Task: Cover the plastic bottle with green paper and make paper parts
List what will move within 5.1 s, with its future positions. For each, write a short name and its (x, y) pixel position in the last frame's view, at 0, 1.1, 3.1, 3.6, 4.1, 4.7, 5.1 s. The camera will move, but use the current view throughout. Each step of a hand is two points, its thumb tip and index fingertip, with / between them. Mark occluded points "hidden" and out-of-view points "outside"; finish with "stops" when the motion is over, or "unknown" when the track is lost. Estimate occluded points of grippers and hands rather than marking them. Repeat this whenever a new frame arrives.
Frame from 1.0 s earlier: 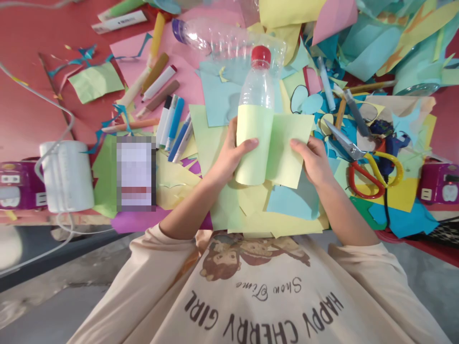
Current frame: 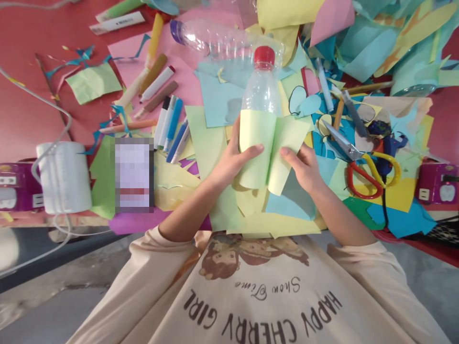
clear plastic bottle with red cap: (259, 118) (263, 127) (253, 113) (247, 110) stops
wide light green paper sheet: (265, 151) (263, 150) (256, 142) (251, 139) stops
dark blue hot glue gun: hidden hidden hidden (342, 121) (329, 121) (326, 126) (324, 125)
jagged light blue paper scrap: hidden hidden hidden (347, 92) (334, 87) (329, 94) (325, 97)
left hand: (261, 148)/(253, 115) (250, 136)/(265, 137) (243, 132)/(255, 130) (242, 130)/(252, 129) (246, 135)/(254, 129) stops
right hand: (281, 148)/(275, 145) (279, 146)/(282, 153) unknown

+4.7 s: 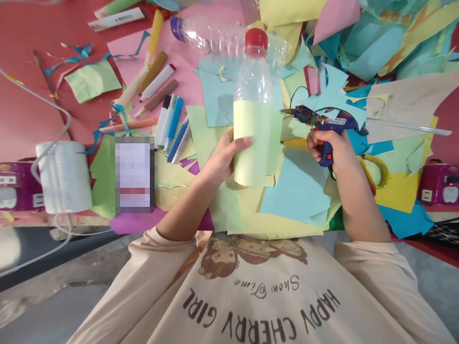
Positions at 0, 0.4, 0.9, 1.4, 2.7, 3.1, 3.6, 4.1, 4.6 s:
clear plastic bottle with red cap: (252, 110) (251, 108) (247, 103) (244, 98) (225, 90) (225, 90) (217, 85) (209, 82) (203, 77)
wide light green paper sheet: (255, 142) (253, 141) (250, 139) (248, 136) (235, 122) (235, 122) (228, 118) (222, 114) (219, 111)
dark blue hot glue gun: (329, 126) (327, 125) (323, 127) (320, 131) (314, 141) (314, 141) (312, 143) (307, 147) (326, 150)
jagged light blue paper scrap: (333, 94) (329, 96) (324, 98) (320, 104) (309, 112) (309, 112) (306, 116) (301, 119) (319, 122)
left hand: (247, 136)/(256, 131) (246, 134)/(255, 130) (240, 131)/(250, 130) (237, 129)/(249, 128) (221, 117)/(230, 118) (220, 118)/(228, 119) (219, 114)/(229, 114) (209, 110)/(222, 106) (199, 107)/(213, 103)
right hand: (312, 134)/(319, 141) (310, 135)/(319, 143) (307, 139)/(316, 147) (304, 142)/(316, 149) (298, 150)/(302, 155) (295, 151)/(300, 157) (294, 155)/(301, 161) (292, 160)/(300, 164) (311, 158)/(310, 158)

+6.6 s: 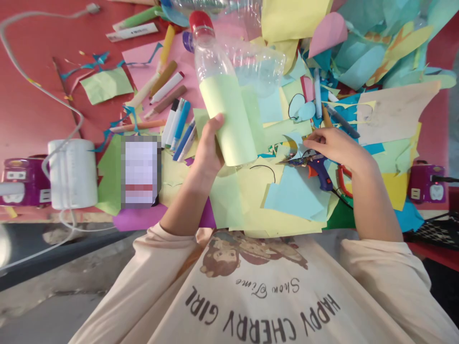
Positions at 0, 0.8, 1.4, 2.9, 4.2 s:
clear plastic bottle with red cap: (222, 91) (223, 92) (227, 94) (232, 97) (250, 113)
wide light green paper sheet: (232, 119) (232, 119) (235, 122) (237, 125) (252, 137)
dark blue hot glue gun: (314, 162) (314, 162) (316, 162) (331, 144) (340, 138)
jagged light blue paper scrap: (313, 143) (339, 107) (366, 123) stops
left hand: (218, 114)/(224, 110) (220, 114)/(228, 109) (221, 116)/(229, 115) (224, 118)/(233, 119) (246, 129)/(251, 131)
right hand: (302, 142)/(306, 148) (344, 111)/(348, 104) (319, 180)/(330, 172) (330, 163)/(340, 157) (276, 150)/(281, 154)

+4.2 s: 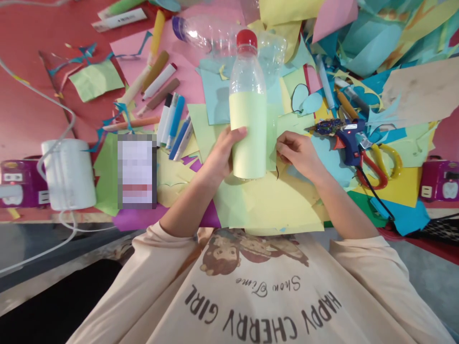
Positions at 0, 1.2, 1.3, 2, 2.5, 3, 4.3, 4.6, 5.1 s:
clear plastic bottle with red cap: (248, 107) (254, 109) (256, 111) (263, 120) (250, 107) (250, 103) (276, 128) (278, 130) (269, 119)
wide light green paper sheet: (251, 134) (253, 135) (253, 136) (259, 141) (251, 130) (252, 133) (270, 153) (271, 155) (264, 145)
left hand: (244, 125)/(250, 127) (239, 122)/(260, 130) (240, 122)/(260, 132) (245, 127)/(262, 138) (236, 119)/(256, 128) (242, 124)/(252, 121) (260, 143)/(271, 138) (263, 146)/(273, 138) (252, 132)/(265, 133)
right hand: (277, 147)/(282, 151) (272, 159)/(263, 147) (271, 161)/(262, 146) (273, 157)/(273, 126) (275, 157)/(271, 158) (268, 155)/(276, 156) (294, 132)/(298, 140) (299, 129)/(300, 140) (280, 149)/(288, 142)

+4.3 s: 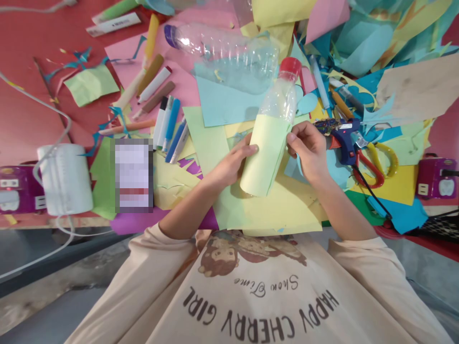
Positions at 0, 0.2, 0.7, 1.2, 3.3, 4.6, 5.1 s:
clear plastic bottle with red cap: (270, 129) (272, 131) (262, 120) (241, 99) (239, 79) stops
wide light green paper sheet: (265, 155) (266, 157) (258, 147) (224, 114) (223, 74) stops
long light green paper strip: (209, 148) (209, 148) (209, 148) (209, 148) (245, 173) (287, 141) (283, 137)
left hand: (255, 144)/(266, 139) (258, 148)/(269, 139) (246, 134)/(260, 134) (235, 137)/(222, 97) (240, 175)/(245, 156) (259, 151)/(251, 155) (254, 150)/(246, 142)
right hand: (288, 133)/(292, 141) (293, 130)/(295, 141) (274, 150)/(282, 143) (279, 141)/(281, 145) (274, 153)/(260, 152) (297, 127)/(291, 133) (286, 134)/(286, 129)

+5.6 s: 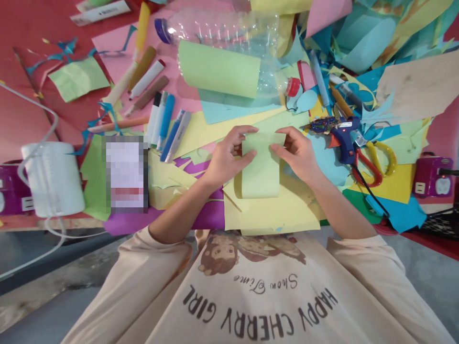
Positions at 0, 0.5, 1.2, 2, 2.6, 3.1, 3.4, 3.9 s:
long light green paper strip: (261, 165) (262, 165) (263, 166) (263, 167) (263, 167) (261, 170) (259, 176) (277, 142)
left hand: (255, 152)/(255, 133) (252, 148)/(252, 135) (253, 146)/(255, 133) (253, 147)/(257, 137) (254, 146)/(257, 135) (255, 148)/(259, 140) (256, 153)/(263, 148) (257, 161)/(262, 133)
right hand: (269, 147)/(272, 138) (273, 142)/(273, 138) (274, 142)/(273, 141) (274, 141)/(274, 141) (274, 141)/(274, 141) (273, 141)/(274, 147) (268, 149)/(272, 155) (311, 120)/(310, 133)

